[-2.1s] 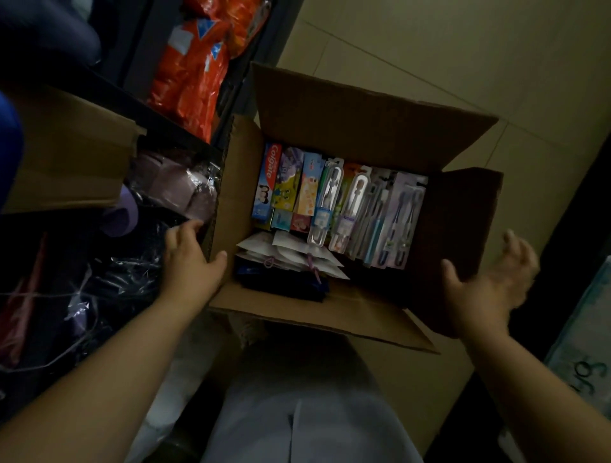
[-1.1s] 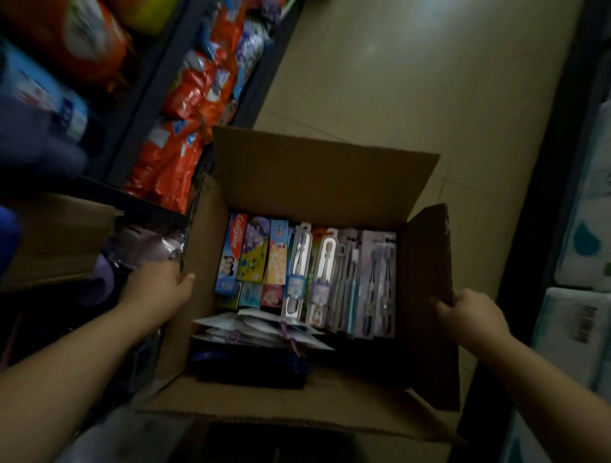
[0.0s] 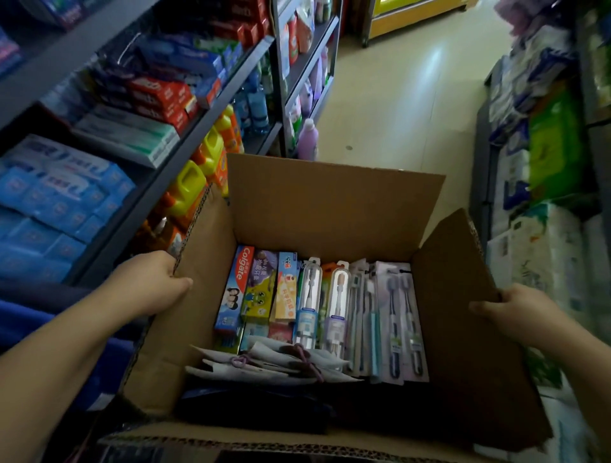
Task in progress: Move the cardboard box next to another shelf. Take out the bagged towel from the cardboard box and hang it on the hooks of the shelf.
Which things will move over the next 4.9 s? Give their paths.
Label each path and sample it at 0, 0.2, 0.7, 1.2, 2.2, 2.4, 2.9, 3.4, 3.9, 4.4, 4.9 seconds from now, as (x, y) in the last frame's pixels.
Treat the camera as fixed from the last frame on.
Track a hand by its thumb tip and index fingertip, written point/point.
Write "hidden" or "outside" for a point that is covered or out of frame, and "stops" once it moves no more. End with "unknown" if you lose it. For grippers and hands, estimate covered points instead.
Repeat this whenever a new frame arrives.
open cardboard box: (320, 325) (331, 268) (358, 147) (360, 131) (335, 179) stops
bagged pink floral towel: (235, 409) (235, 409) (235, 409) (235, 409) (235, 409) (235, 409) (235, 409) (235, 409) (235, 409) (235, 409) (319, 201)
bagged blue-and-orange floral towel: hidden hidden hidden hidden hidden hidden (331, 195) (328, 186) (325, 143) (287, 195) (288, 196)
bagged blue-and-orange floral towel with sticker: hidden hidden hidden hidden hidden hidden hidden hidden (324, 144) (292, 187) (292, 188)
left hand: (195, 276)/(179, 287) (225, 222)/(211, 228) (276, 114)/(266, 120) (305, 132)/(305, 134) (297, 183)/(300, 184) (298, 183)/(300, 184) (314, 187)/(314, 185) (324, 187)/(312, 177) (323, 152)/(320, 154) (295, 194)/(290, 192) (295, 192)/(290, 196)
right hand: (465, 305)/(484, 316) (462, 247)/(476, 251) (458, 112)/(467, 119) (419, 101)/(422, 102) (371, 153)/(378, 159) (370, 153)/(374, 156) (352, 194)/(341, 188) (344, 169)/(344, 173) (335, 116)/(335, 117) (338, 189)/(335, 188) (323, 191)/(322, 194)

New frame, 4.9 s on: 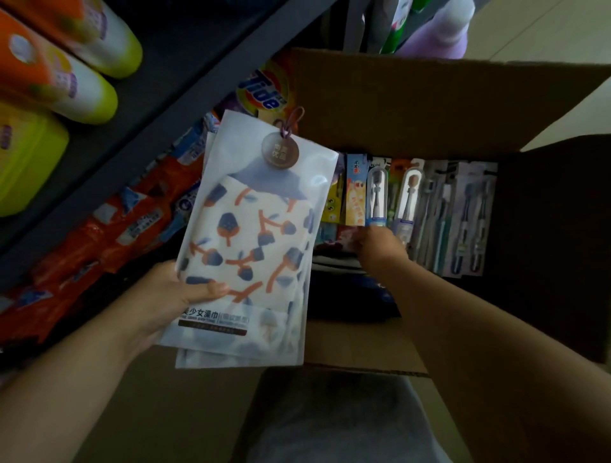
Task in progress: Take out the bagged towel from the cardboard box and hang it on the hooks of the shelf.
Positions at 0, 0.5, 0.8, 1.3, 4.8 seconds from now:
bagged blue-and-orange floral towel: (250, 239) (173, 186) hidden hidden hidden
bagged blue-and-orange floral towel with sticker: (245, 253) (184, 236) hidden hidden hidden
left hand: (230, 291)/(234, 270) (141, 372)/(163, 297) unknown
right hand: (358, 241)/(356, 240) outside unknown

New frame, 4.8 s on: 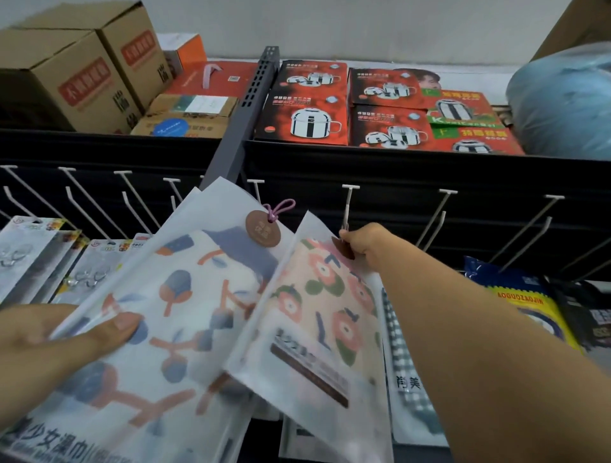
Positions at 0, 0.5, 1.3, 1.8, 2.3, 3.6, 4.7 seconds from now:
bagged blue-and-orange floral towel: hidden hidden (292, 353) (305, 357) (320, 327) (345, 372) hidden
bagged blue-and-orange floral towel with sticker: hidden hidden (246, 296) (244, 331) (206, 335) (206, 357) (334, 332)

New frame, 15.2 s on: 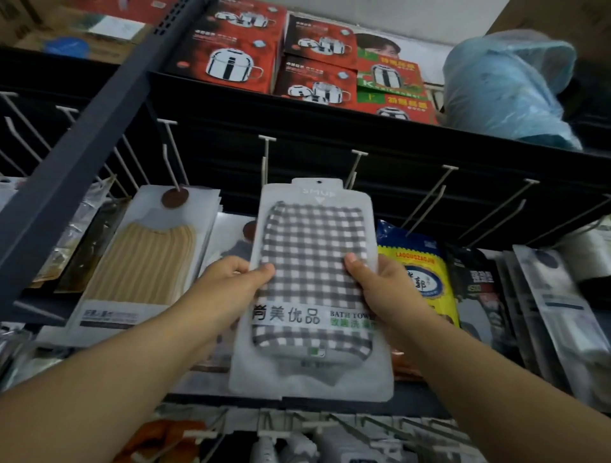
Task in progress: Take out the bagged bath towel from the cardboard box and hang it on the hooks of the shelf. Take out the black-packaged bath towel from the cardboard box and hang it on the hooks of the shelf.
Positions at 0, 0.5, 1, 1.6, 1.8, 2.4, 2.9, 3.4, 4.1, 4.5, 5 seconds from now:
bagged gray checkered bath towel: (333, 320) (337, 354) (337, 354) hidden hidden hidden hidden hidden hidden hidden hidden
bagged gray checkered bath towel: (313, 288) (348, 259) (352, 258) (336, 289) (335, 298) (350, 316) hidden hidden hidden hidden hidden
left hand: (274, 260)/(271, 274) (243, 275)/(242, 272) (233, 277)/(232, 272) (225, 286)/(228, 289) (222, 289)/(225, 292) (283, 318)/(293, 326) unknown
right hand: (344, 253)/(340, 259) (373, 230)/(370, 241) (378, 230)/(376, 242) (356, 263)/(367, 277) (353, 273)/(378, 261) (450, 300)/(454, 284) unknown

